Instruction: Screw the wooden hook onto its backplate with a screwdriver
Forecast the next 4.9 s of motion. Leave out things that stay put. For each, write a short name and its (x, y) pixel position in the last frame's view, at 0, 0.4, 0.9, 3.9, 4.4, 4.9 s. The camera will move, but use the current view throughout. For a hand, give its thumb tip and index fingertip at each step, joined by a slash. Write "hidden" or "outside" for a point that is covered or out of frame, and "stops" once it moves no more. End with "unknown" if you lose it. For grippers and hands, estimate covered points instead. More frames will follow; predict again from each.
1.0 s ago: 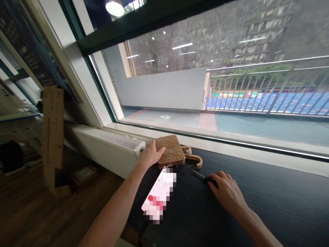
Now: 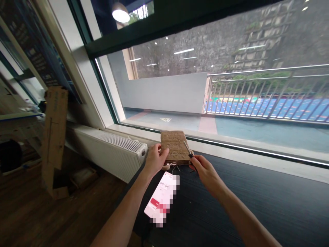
brown cardboard backplate block: (175, 147) (214, 193) (238, 231) (231, 230) stops
black-handled screwdriver: (223, 183) (270, 217) (287, 238) hidden hidden hidden
curved wooden hook: hidden (179, 152) (179, 152) (179, 152) (182, 155) (203, 184)
left hand: (168, 150)/(165, 148) (197, 197)/(186, 180) (219, 226)/(199, 199) (182, 157)/(181, 154) (180, 152)/(179, 151) (193, 180)/(190, 192)

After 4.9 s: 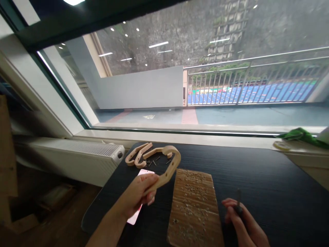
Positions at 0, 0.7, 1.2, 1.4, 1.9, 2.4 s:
brown cardboard backplate block: (194, 209) (194, 209) (195, 212) (193, 211) (195, 214) (203, 223)
black-handled screwdriver: hidden (233, 220) (268, 223) (273, 224) (276, 219) (277, 221)
curved wooden hook: (169, 174) (198, 210) (229, 214) (236, 213) (238, 206) (243, 214)
left hand: (158, 173)/(156, 184) (181, 205)/(184, 209) (182, 221)/(170, 184) (183, 224)/(172, 189) (180, 225)/(174, 193) (186, 246)/(178, 203)

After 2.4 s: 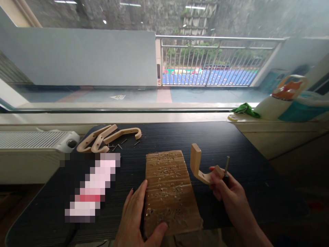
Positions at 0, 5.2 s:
brown cardboard backplate block: (170, 193) (177, 202)
curved wooden hook: (203, 177) (166, 188)
left hand: (154, 217)/(145, 183) (134, 205)/(137, 194)

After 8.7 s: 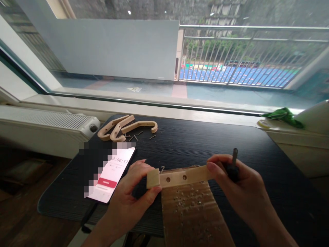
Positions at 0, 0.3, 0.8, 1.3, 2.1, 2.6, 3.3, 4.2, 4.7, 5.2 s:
black-handled screwdriver: (233, 167) (224, 175) (234, 196) (224, 180) (223, 176) (224, 166) (219, 169) (219, 171) (219, 172) (246, 211)
curved wooden hook: (182, 178) (182, 184) (184, 200) (180, 186) (181, 184) (180, 176) (180, 181) (181, 195) (179, 181) (191, 219)
left hand: (154, 184)/(156, 176) (158, 189)/(160, 181) (154, 206)/(160, 198) (157, 194)/(158, 185) (160, 190)/(160, 182) (157, 183)/(156, 173) (159, 186)/(159, 179) (155, 194)/(159, 187) (157, 189)/(158, 181) (163, 231)/(165, 220)
right hand: (210, 164)/(209, 167) (206, 171)/(206, 175) (210, 190)/(209, 194) (204, 176)/(204, 179) (204, 172)/(204, 175) (205, 164)/(204, 168) (198, 170)/(201, 171) unknown

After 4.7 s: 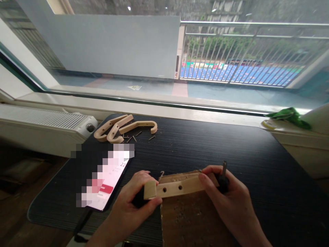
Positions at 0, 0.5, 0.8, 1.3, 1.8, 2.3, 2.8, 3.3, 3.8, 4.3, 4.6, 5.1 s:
brown cardboard backplate block: (190, 213) (190, 213) (193, 223) (191, 193) (190, 184) (190, 184) (187, 185) (185, 185) (184, 186) (186, 186) (190, 190) (185, 161)
black-handled screwdriver: (224, 179) (256, 225) (274, 222) (328, 235) outside outside outside outside outside outside (301, 236) (311, 200)
curved wooden hook: (179, 187) (193, 233) (207, 216) (239, 208) (245, 210) (248, 211) (251, 207) (258, 210) (260, 213) (260, 210) (225, 211) (251, 165)
left hand: (157, 196)/(157, 187) (162, 244)/(165, 234) (164, 233)/(161, 205) outside/(184, 211) (171, 231)/(173, 190) (171, 232)/(173, 189) (169, 228)/(172, 188) (168, 226)/(171, 189) (174, 239)/(176, 197) (166, 173)/(165, 156) (172, 166)/(165, 157) (160, 172)/(163, 155)
right hand: (204, 175)/(203, 179) (222, 220)/(222, 220) (238, 216)/(239, 213) (281, 214)/(277, 210) (285, 216)/(282, 213) (288, 217)/(285, 215) (294, 219)/(288, 215) (302, 222)/(296, 219) (308, 226)/(298, 224) (312, 226)/(299, 220) (271, 220)/(255, 211) (286, 180)/(289, 202)

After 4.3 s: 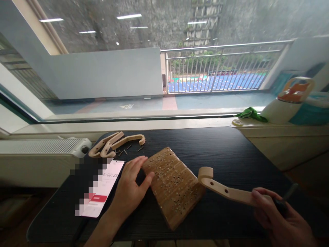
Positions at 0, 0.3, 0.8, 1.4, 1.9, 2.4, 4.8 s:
brown cardboard backplate block: (173, 186) (178, 191) (167, 163) (150, 183) (152, 187) (158, 184) (168, 199)
black-handled screwdriver: (283, 202) (244, 200) (244, 171) (241, 180) (241, 181) (244, 183) (239, 184)
curved wooden hook: (226, 191) (198, 196) (210, 155) (200, 169) stops
left hand: (150, 174)/(148, 160) (156, 168)/(152, 164) (143, 173)/(144, 158) (127, 196)/(130, 194) (129, 199)/(129, 193) (147, 211)/(141, 177) (150, 234)/(135, 192)
right hand: (254, 191)/(253, 192) (224, 192)/(220, 192) (229, 160)/(235, 176) (221, 172)/(223, 172) (220, 174)/(221, 173) (222, 174)/(224, 174) (216, 175)/(221, 178)

